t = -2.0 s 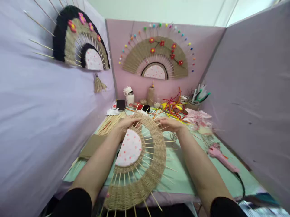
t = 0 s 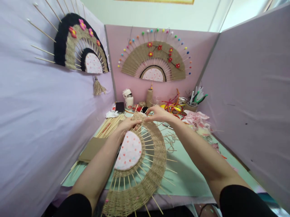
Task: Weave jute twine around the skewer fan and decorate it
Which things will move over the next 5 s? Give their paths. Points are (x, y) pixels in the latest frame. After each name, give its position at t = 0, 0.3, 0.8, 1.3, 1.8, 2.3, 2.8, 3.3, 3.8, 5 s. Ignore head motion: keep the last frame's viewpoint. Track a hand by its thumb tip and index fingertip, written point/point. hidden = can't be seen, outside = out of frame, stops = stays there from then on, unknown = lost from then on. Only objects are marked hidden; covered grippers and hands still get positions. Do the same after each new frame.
woven jute skewer fan: (141, 163) (141, 163) (142, 161) (138, 158) (137, 159) (136, 154) (135, 150) (133, 144) (133, 133) (136, 124)
loose jute twine strand: (170, 140) (170, 140) (171, 139) (171, 139) (170, 146) hidden hidden hidden (179, 135) (179, 135)
left hand: (144, 120)/(142, 121) (144, 122)/(142, 122) (141, 128)/(144, 121) (131, 131)/(135, 120) (132, 132)/(135, 121) (129, 129)/(133, 120) (126, 127)/(130, 120) (123, 125)/(126, 119) (119, 117)/(121, 115) (129, 121)/(128, 116)
right hand: (145, 120)/(147, 114) (144, 124)/(150, 122) (147, 116)/(148, 114) (166, 124)/(161, 126) (153, 137)/(150, 134) (157, 134)/(156, 130) (155, 134)/(156, 131) (149, 140)/(148, 137) (154, 132)/(155, 130) (155, 130)/(157, 129)

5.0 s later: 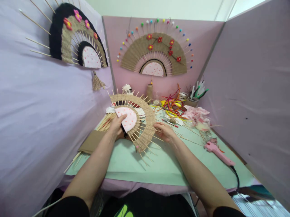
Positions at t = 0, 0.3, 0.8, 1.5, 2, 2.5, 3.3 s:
woven jute skewer fan: (134, 119) (132, 118) (130, 115) (133, 112) (137, 105) stops
left hand: (127, 115)/(126, 111) (125, 113)/(123, 109) (125, 113)/(122, 108) (126, 110)/(124, 106) (133, 107)/(130, 104) (136, 109)/(132, 106) (134, 109)/(131, 106)
right hand: (153, 125)/(155, 124) (155, 123)/(153, 122) (151, 128)/(154, 127) (161, 128)/(160, 127) (163, 131)/(165, 130) stops

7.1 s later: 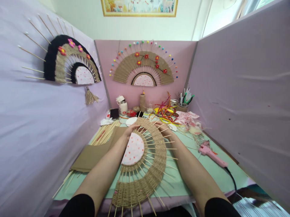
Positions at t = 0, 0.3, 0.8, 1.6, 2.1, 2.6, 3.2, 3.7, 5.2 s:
woven jute skewer fan: (143, 162) (139, 162) (140, 162) (137, 159) (135, 159) (134, 159) (132, 160) (131, 156) (130, 148)
loose jute twine strand: hidden (164, 139) (166, 137) (163, 136) (162, 135) (160, 133) (158, 132) (158, 134) (155, 134)
left hand: (140, 126)/(142, 121) (134, 124)/(140, 121) (136, 126)/(141, 120) (133, 124)/(138, 119) (127, 125)/(132, 121) unknown
right hand: (153, 125)/(152, 125) (154, 124)/(153, 123) (157, 118)/(158, 120) (159, 116)/(153, 121) (158, 117)/(151, 123) (156, 118)/(154, 124) (156, 118)/(155, 122) (154, 119)/(149, 126) (151, 121)/(146, 126)

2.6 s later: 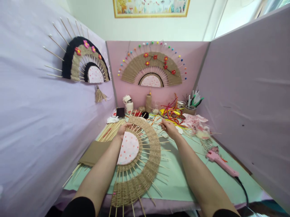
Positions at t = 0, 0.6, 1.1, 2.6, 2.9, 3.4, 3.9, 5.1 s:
woven jute skewer fan: (138, 158) (136, 158) (135, 155) (135, 147) (136, 146) (136, 145) (137, 141) (144, 137)
right hand: (162, 119)/(159, 125) (163, 118)/(161, 123) (160, 120)/(155, 126) (157, 121)/(152, 127) (155, 123)/(153, 127) (157, 122)/(157, 126) (161, 118)/(157, 122) unknown

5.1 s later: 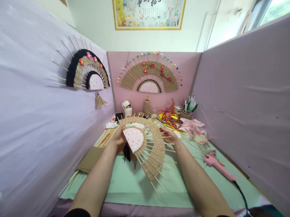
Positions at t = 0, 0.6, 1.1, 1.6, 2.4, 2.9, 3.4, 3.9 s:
woven jute skewer fan: (143, 142) (142, 138) (137, 134) (135, 138) (139, 137) (140, 137) (140, 134) (139, 131)
left hand: (127, 125)/(133, 125) (129, 131)/(133, 127) (124, 129)/(127, 124) (123, 130)/(127, 125) (128, 130)/(131, 126) stops

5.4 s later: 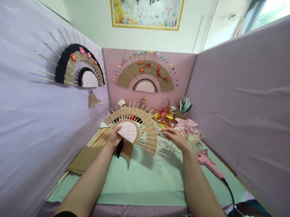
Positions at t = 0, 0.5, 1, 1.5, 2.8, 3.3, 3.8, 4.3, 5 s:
right hand: (164, 132)/(161, 131) (166, 130)/(165, 131) (168, 131)/(166, 132) (163, 134)/(160, 133) (170, 137)/(168, 140) (169, 138)/(165, 142) (156, 143)/(153, 148) (161, 143)/(157, 138) (167, 144)/(164, 142)

